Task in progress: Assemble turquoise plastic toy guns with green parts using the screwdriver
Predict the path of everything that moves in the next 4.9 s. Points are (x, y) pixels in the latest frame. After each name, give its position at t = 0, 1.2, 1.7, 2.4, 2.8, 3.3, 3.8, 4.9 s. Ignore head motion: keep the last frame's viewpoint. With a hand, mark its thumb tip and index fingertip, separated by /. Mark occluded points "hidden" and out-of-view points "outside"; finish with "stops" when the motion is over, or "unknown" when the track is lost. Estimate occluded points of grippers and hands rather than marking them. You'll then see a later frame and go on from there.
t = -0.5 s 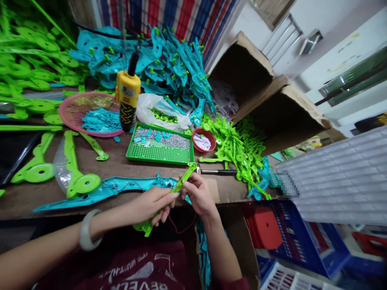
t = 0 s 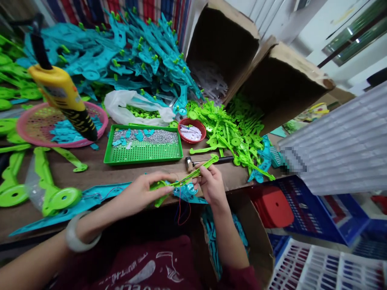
green plastic arm with round disc end: (180, 183) (226, 174) (202, 182) (201, 186) (202, 187) (201, 186) (199, 187) (197, 185)
left hand: (173, 186)/(175, 177) (222, 209)/(221, 190) (188, 201)/(189, 202) (178, 200)/(181, 202) (181, 201)/(182, 205) (184, 201)/(183, 204) (184, 193)/(182, 200) (181, 189)/(181, 192)
right hand: (204, 165)/(200, 166) (252, 163)/(246, 164) (217, 167)/(215, 171) (214, 169)/(217, 170) (213, 180)/(209, 178) (207, 188)/(203, 184) (205, 187)/(202, 187) (196, 188)/(193, 186)

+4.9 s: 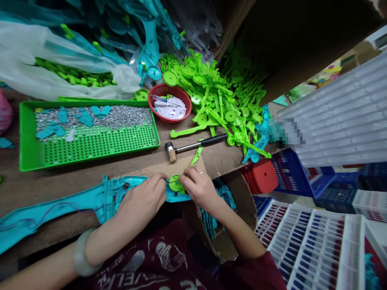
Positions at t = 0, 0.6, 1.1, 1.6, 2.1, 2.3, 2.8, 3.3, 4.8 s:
left hand: (163, 185)/(164, 186) (166, 190)/(165, 195) (164, 192)/(162, 200) (162, 190)/(165, 194) (162, 192)/(163, 197) (163, 193)/(164, 196) (160, 182)/(164, 182) (153, 190)/(160, 192) (145, 194)/(164, 187)
right hand: (182, 181)/(179, 177) (183, 181)/(179, 177) (186, 178)/(180, 180) (188, 176)/(182, 176) (185, 178)/(183, 177) (184, 176)/(182, 178) (188, 185)/(180, 177) (181, 191)/(172, 183) (197, 171)/(191, 165)

